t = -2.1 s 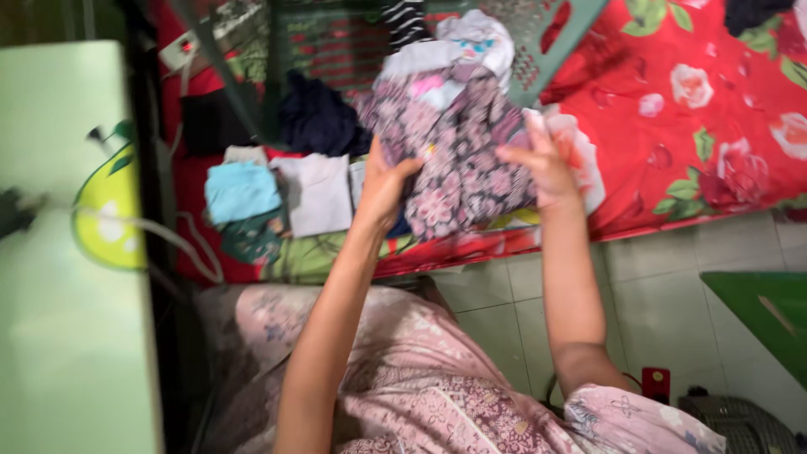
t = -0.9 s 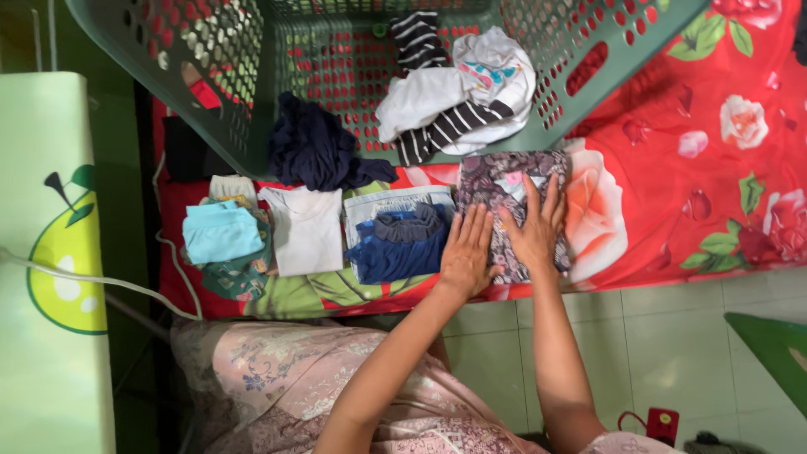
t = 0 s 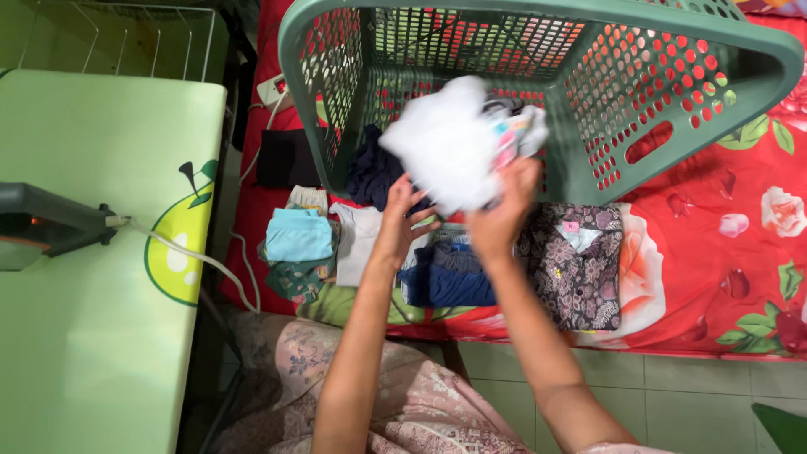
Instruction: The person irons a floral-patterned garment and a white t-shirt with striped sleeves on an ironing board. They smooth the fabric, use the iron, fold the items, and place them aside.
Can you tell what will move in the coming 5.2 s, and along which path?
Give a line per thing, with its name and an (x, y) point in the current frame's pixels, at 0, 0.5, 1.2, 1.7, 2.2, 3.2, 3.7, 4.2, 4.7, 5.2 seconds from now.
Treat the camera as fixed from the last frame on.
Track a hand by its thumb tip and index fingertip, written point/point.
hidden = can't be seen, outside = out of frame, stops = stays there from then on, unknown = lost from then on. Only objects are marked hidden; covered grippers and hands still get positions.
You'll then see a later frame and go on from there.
white t-shirt with striped sleeves: (460, 141) (65, 405) outside outside outside outside outside outside outside outside
left hand: (406, 195)/(409, 185) (99, 328)/(92, 299) (25, 449)/(36, 447) outside outside outside outside outside outside (57, 423)/outside
right hand: (471, 184)/(490, 176) (222, 340)/(188, 346) outside outside outside (65, 302)/(50, 304) (70, 265)/(88, 242) outside outside (108, 239)/(84, 230)

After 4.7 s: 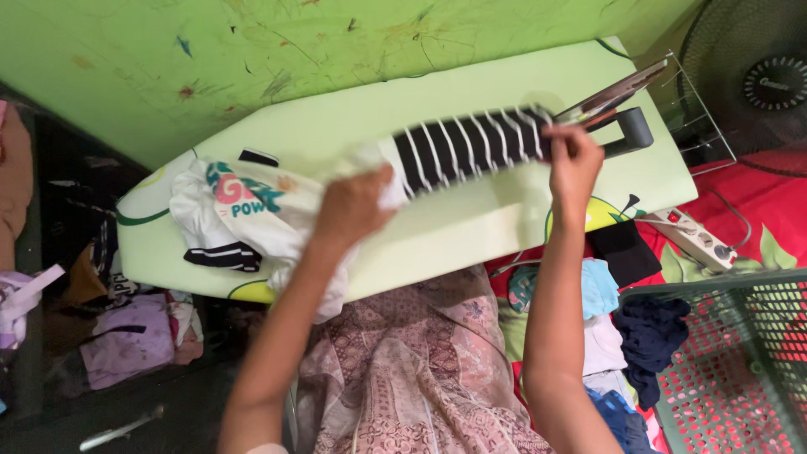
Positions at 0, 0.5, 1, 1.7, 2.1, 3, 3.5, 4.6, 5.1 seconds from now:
white t-shirt with striped sleeves: (288, 212) (303, 218) (341, 215) (330, 219) (344, 215) (345, 211) (336, 224) stops
clothes iron: (608, 113) (608, 113) (608, 113) (608, 113) (608, 113) (569, 123) (404, 174) (383, 205) (392, 218)
left hand: (399, 206)/(383, 182) (388, 198)/(377, 170) (400, 182)/(387, 180) (334, 177)/(320, 165) (372, 147)/(361, 145) (359, 159)/(340, 161) (349, 157)/(333, 155) (342, 148)/(332, 153) (338, 144)/(331, 152)
right hand: (557, 137)/(547, 134) (531, 194)/(536, 180) (557, 201)/(565, 166) (555, 200)/(572, 162) (558, 200)/(564, 167) (571, 125)/(600, 127) (396, 151)/(419, 138) (379, 188)/(403, 175) (388, 206)/(414, 193)

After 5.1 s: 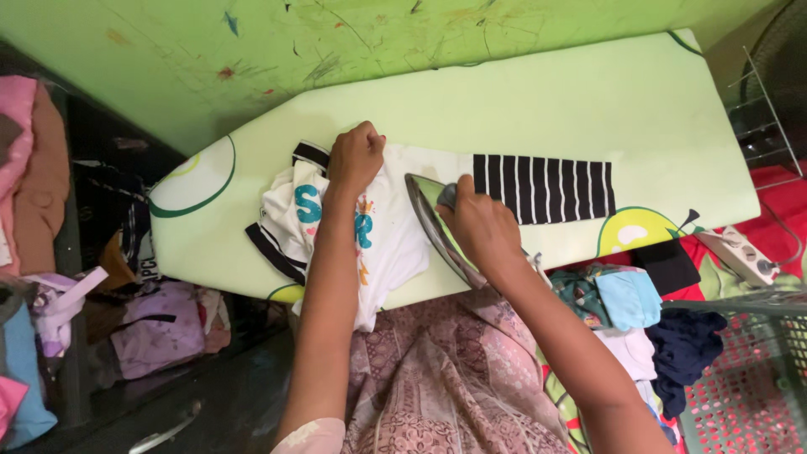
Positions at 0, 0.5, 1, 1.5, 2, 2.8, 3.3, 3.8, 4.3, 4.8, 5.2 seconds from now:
white t-shirt with striped sleeves: (373, 214) (375, 222) (342, 219) stops
clothes iron: (454, 227) (458, 191) (506, 172) (512, 163) (608, 180) (596, 170) (626, 191) (545, 182) (582, 208) (467, 180) (483, 212)
left hand: (385, 136)/(376, 144) (384, 141)/(373, 144) (435, 149)/(434, 117) (476, 177)/(451, 140) (499, 182)/(476, 141) (502, 179)/(477, 145) (481, 169)/(468, 141) (451, 165)/(447, 148) (419, 192)/(401, 160) (397, 175)/(380, 147) (401, 174)/(381, 147)
right hand: (439, 207)/(468, 195) (445, 162)/(473, 151) (501, 139)/(533, 129) (511, 134)/(540, 127) (614, 149)/(653, 143) (558, 150)/(596, 142) (591, 185)/(629, 174) (512, 178)/(547, 156) (553, 185)/(597, 184) (444, 155)/(474, 137) (466, 191)/(496, 173)

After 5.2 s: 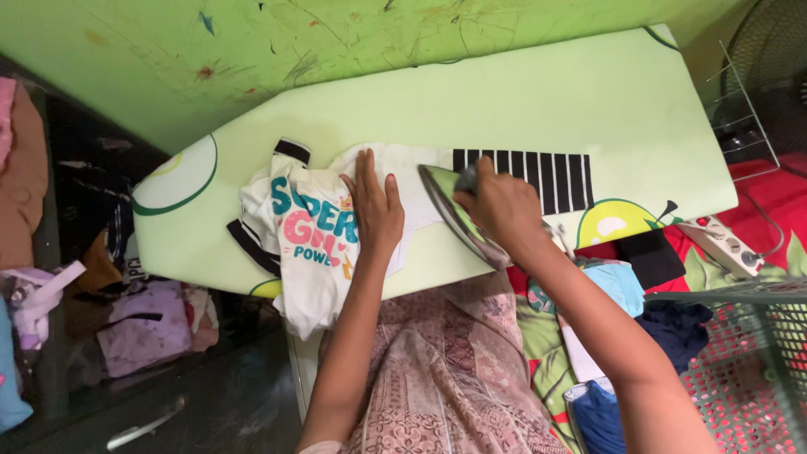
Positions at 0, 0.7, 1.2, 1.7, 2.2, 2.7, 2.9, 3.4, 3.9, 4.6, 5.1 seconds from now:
white t-shirt with striped sleeves: (333, 221) (333, 221) (333, 221) (333, 221) (333, 221) (333, 221) (333, 221) (333, 221) (333, 221) (333, 221) (350, 216)
clothes iron: (473, 214) (451, 204) (424, 211) (413, 189) (407, 182) (462, 189) (460, 170) (472, 176) (542, 190) (630, 149) (651, 153)
left hand: (390, 177)/(369, 150) (391, 177)/(371, 152) (376, 173)/(361, 152) (373, 172)/(361, 151) (379, 173)/(370, 151) (416, 186)/(397, 158) (420, 188)/(399, 155) (421, 189)/(400, 154) (435, 186)/(412, 152) (452, 187)/(428, 148) (338, 234)/(326, 201)
right hand: (456, 193)/(485, 174) (439, 168)/(464, 147) (410, 176)/(430, 157) (397, 152)/(417, 138) (391, 144)/(412, 129) (454, 153)/(477, 140) (450, 134)/(473, 117) (462, 137)/(486, 123) (533, 153)/(565, 137) (616, 121)/(645, 99) (575, 186)/(561, 162)

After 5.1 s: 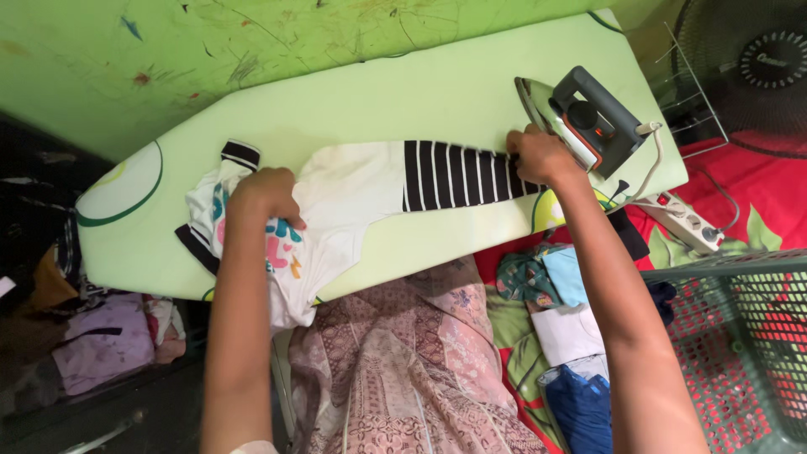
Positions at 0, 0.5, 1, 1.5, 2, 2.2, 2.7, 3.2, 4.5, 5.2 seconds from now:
white t-shirt with striped sleeves: (315, 214) (277, 51) (303, 148) (294, 164) (291, 156) stops
clothes iron: (583, 124) (583, 124) (583, 124) (568, 127) (546, 179) (535, 157) (507, 167) (474, 175) (523, 167) (474, 175)
left hand: (297, 231)/(283, 200) (218, 69)/(190, 36) (327, 204)/(340, 200) (368, 239)/(347, 239) (401, 207)/(381, 177) (403, 209)/(378, 174) (400, 208)/(374, 171) (397, 206)/(374, 170) stops
right hand: (528, 168)/(513, 146) (562, 75)/(560, 64) (540, 162)/(531, 151) (566, 106)/(592, 82) (519, 186)/(551, 159) (504, 148)/(540, 141) (476, 159)/(507, 150) (443, 183)/(472, 163) (512, 142)/(551, 122) (451, 159)/(487, 134)

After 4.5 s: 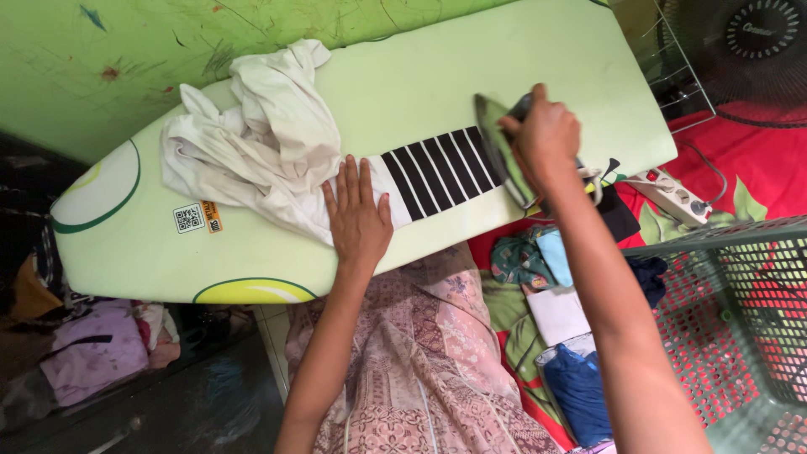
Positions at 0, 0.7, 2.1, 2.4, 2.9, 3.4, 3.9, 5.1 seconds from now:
clothes iron: (514, 149) (466, 159) (421, 222) (390, 203) (376, 192) (383, 191) (382, 210) (370, 199)
left hand: (386, 196)/(360, 160) (383, 195)/(357, 161) (339, 232)/(312, 201) (333, 185)/(321, 160) (290, 150)/(281, 131) (322, 244)/(318, 235) (316, 243)/(322, 237) (295, 242)/(296, 236)
right hand: (500, 124)/(539, 101) (440, 144)/(475, 117) (403, 207)/(430, 180) (370, 189)/(393, 161) (358, 180)/(383, 152) (367, 181)/(392, 153) (371, 206)/(393, 174) (350, 194)/(380, 162)

